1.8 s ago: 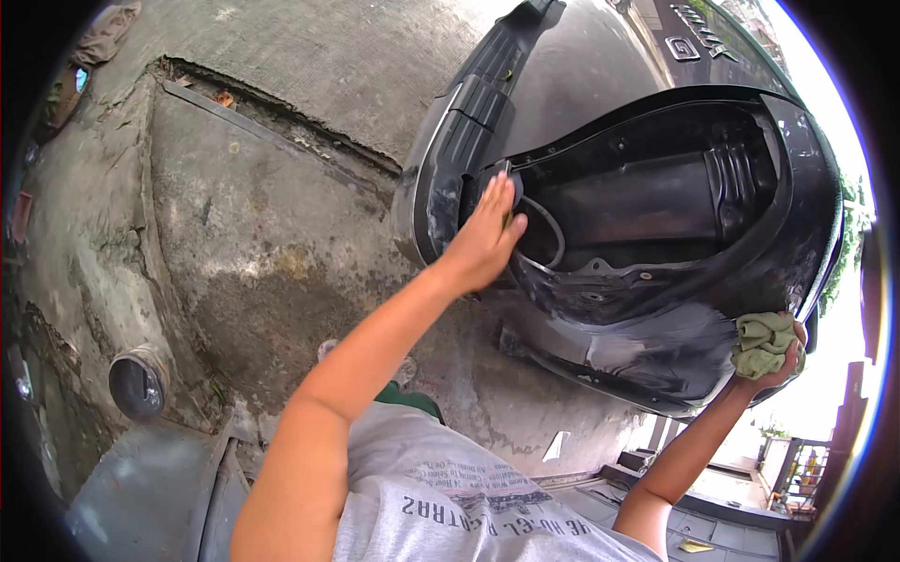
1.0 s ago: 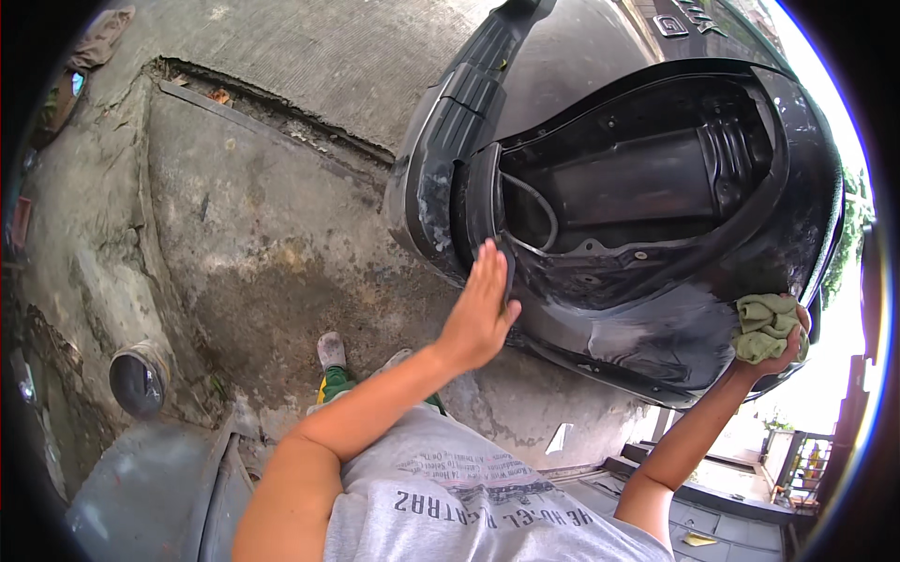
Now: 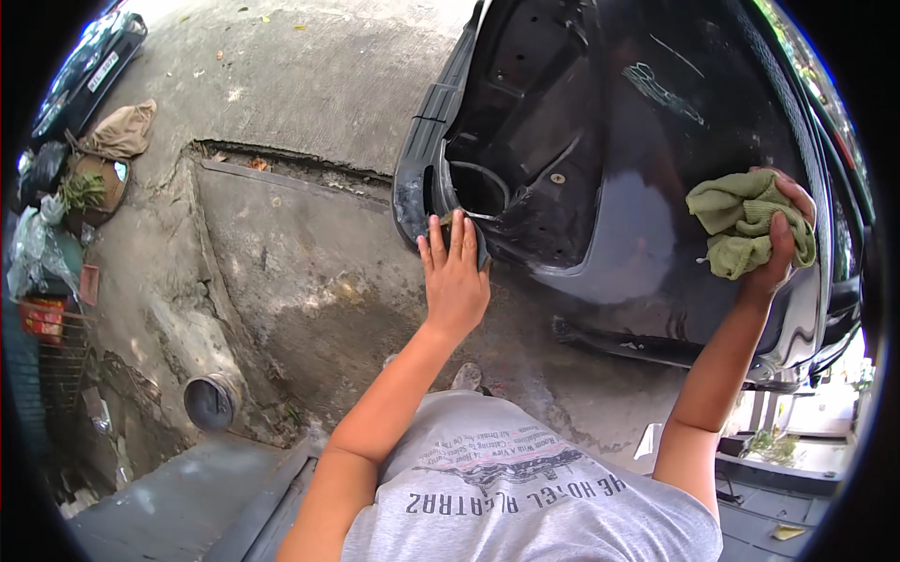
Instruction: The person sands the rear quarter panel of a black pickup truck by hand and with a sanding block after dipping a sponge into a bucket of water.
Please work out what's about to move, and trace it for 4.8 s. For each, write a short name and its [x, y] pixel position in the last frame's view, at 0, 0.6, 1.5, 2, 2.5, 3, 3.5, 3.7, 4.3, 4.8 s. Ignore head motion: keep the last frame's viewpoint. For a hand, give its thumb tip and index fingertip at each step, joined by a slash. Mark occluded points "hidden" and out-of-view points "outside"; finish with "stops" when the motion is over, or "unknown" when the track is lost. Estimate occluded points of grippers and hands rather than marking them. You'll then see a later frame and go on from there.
dark sandpaper pad: [453, 208] [430, 167] [455, 242] [488, 262] [490, 267] [469, 264] [477, 267] [487, 281] [607, 272] [617, 90]
right hand: [779, 215]/[778, 173] [772, 225]/[774, 180] [773, 229]/[773, 180] [761, 224]/[764, 180] stops

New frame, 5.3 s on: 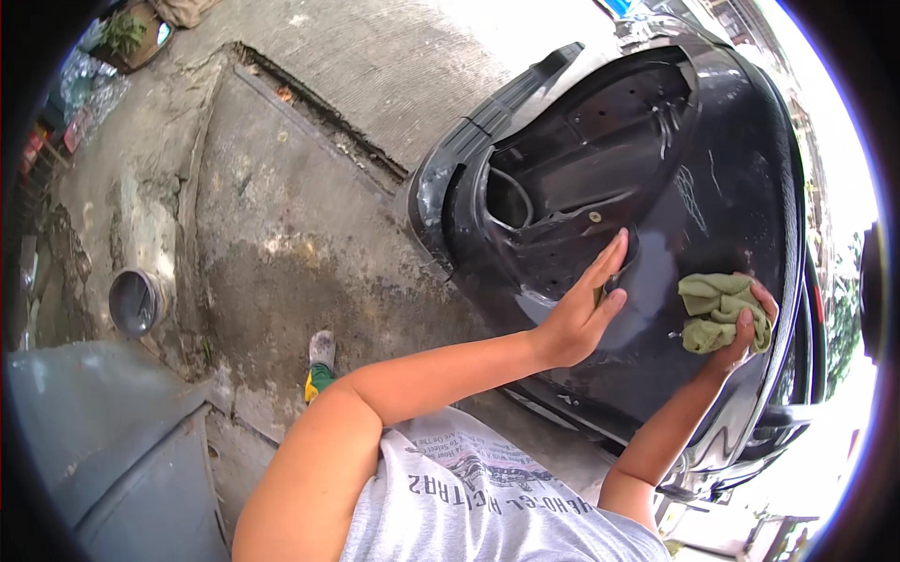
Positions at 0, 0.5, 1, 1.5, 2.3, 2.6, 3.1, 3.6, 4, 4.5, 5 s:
green cloth: [720, 311] [727, 313] [781, 309] [795, 345] [791, 345] [788, 344] [782, 327] [779, 313] [774, 314] [774, 306] [790, 335]
dark sandpaper pad: [617, 268] [532, 243] [468, 227] [476, 209] [472, 185] [467, 220] [465, 249] [463, 247] [473, 269] [472, 265] [470, 283]
left hand: [614, 299]/[616, 241] [506, 256]/[474, 226] [480, 233]/[465, 212] [486, 212]/[472, 203] [474, 180]/[473, 183] [475, 227]/[464, 217] [482, 253]/[462, 248] [471, 237]/[457, 247] [486, 258]/[473, 272] [487, 259]/[465, 260] [488, 291]/[458, 269]
right hand: [745, 314]/[756, 287] [754, 321]/[763, 290] [800, 310]/[804, 293] [818, 347]/[819, 329] [814, 341]/[812, 335] [816, 337]/[812, 332] [804, 322]/[794, 308] [796, 317]/[787, 298] [795, 317]/[783, 297] [796, 314]/[800, 294] [809, 321]/[822, 299]

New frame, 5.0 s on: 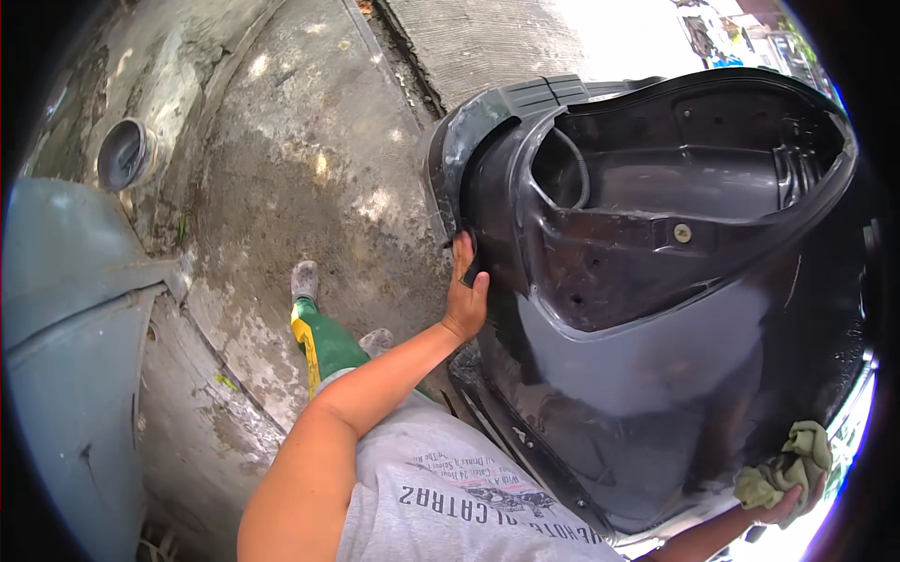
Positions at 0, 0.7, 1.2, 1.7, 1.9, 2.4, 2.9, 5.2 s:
green cloth: [787, 472] [799, 451] [793, 459] [776, 471] [780, 471] [780, 476] [782, 470] hidden
dark sandpaper pad: [470, 256] [492, 229] [494, 246] [513, 123] [528, 112] [495, 153] [491, 178] [456, 250]
left hand: [487, 275]/[462, 234] [514, 261]/[491, 214] [516, 277]/[491, 229] [521, 121]/[535, 143] [535, 112]/[546, 140] [500, 156]/[507, 153] [505, 195]/[490, 157] [464, 253]/[462, 241]
right hand: [812, 467]/[831, 450] [813, 466]/[833, 453] [809, 472]/[830, 459] [782, 485]/[816, 471] [778, 484]/[816, 467] [766, 488]/[807, 466] [783, 485]/[811, 471] unknown

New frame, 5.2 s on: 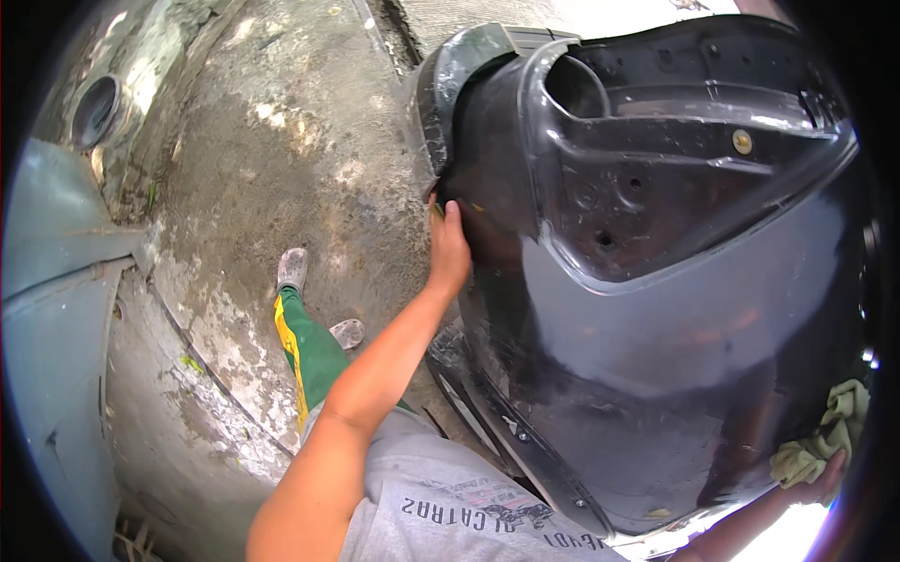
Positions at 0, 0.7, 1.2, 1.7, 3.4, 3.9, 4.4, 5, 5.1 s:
green cloth: hidden [837, 416] [844, 411] [844, 411] hidden hidden hidden [819, 412] [812, 411]
dark sandpaper pad: [440, 204] [445, 238] [450, 247] hidden hidden hidden [436, 215] [453, 278] [455, 285]
left hand: [450, 205]/[446, 196] [454, 247]/[459, 236] [457, 254]/[449, 247] [480, 291]/[458, 268] [465, 316]/[479, 311] [467, 259]/[455, 244] [449, 224]/[456, 212] [518, 314]/[493, 267] [508, 282]/[480, 236]

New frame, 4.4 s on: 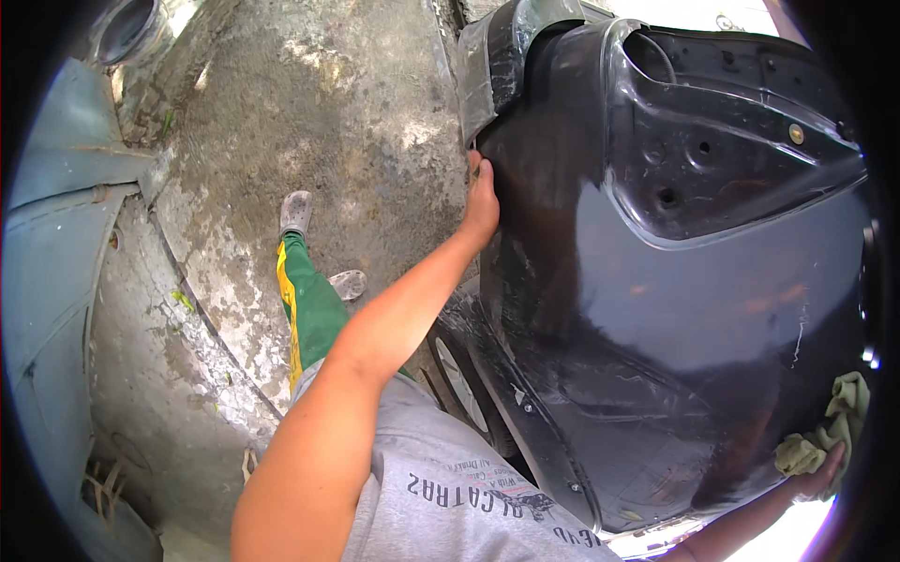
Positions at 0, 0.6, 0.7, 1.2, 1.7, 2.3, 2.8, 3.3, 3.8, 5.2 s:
green cloth: hidden [809, 439] [803, 436] [811, 410] [355, 261] [152, 183] [102, 103] [103, 53] [132, 54] outside
dark sandpaper pad: [475, 163] [486, 227] [487, 235] [496, 297] [448, 256] [198, 151] [276, 77] [371, 181] [331, 295] [275, 214]
left hand: [490, 172]/[494, 166] [553, 271]/[535, 219] [549, 236]/[527, 184] [489, 293]/[497, 290] [308, 183]/[388, 193] [136, 167]/[198, 144] [94, 85]/[127, 59] unknown

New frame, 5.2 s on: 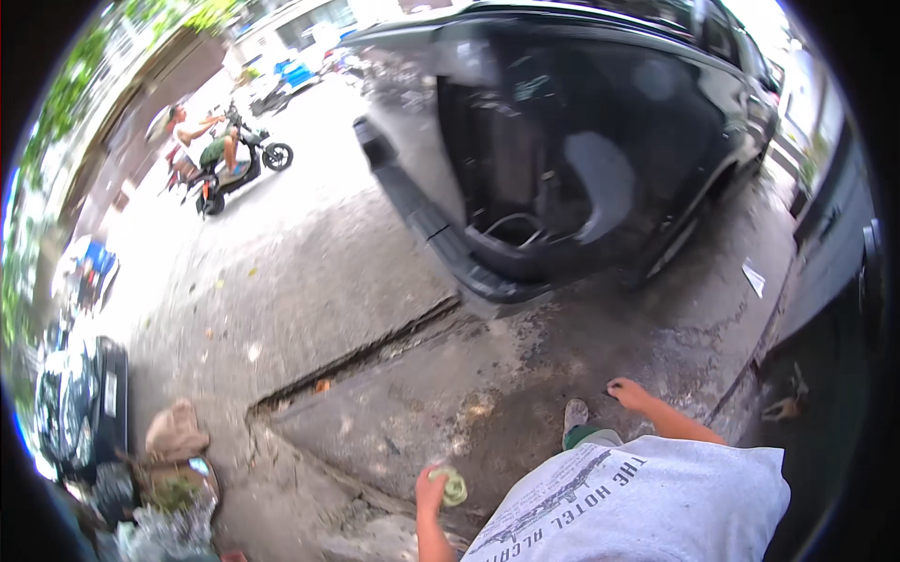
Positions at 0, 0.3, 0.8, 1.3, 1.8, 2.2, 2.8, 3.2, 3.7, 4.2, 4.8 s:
green cloth: [450, 486] [537, 168] [560, 78] [599, 74] [541, 83] [541, 83] [558, 77] [549, 80] [549, 79] [548, 81] [563, 76]
dark sandpaper pad: [610, 389] [628, 102] [621, 78] [672, 112] hidden hidden hidden hidden hidden hidden [641, 65]
left hand: [446, 476]/[438, 466] [538, 170]/[542, 142] [558, 94]/[574, 73] [592, 75]/[604, 70] [540, 92]/[557, 73] [531, 94]/[554, 73] [547, 89]/[569, 70] [541, 92]/[560, 73] [535, 87]/[561, 67] [539, 92]/[555, 73] [551, 85]/[566, 71]
right hand: [612, 390]/[611, 386] [632, 143]/[631, 114] [609, 99]/[627, 69] [651, 120]/[674, 104] [587, 106]/[621, 90] [543, 127]/[573, 100] [670, 114]/[686, 117] [520, 151]/[523, 112] [556, 120]/[542, 88] [594, 92]/[580, 59] [642, 86]/[639, 62]

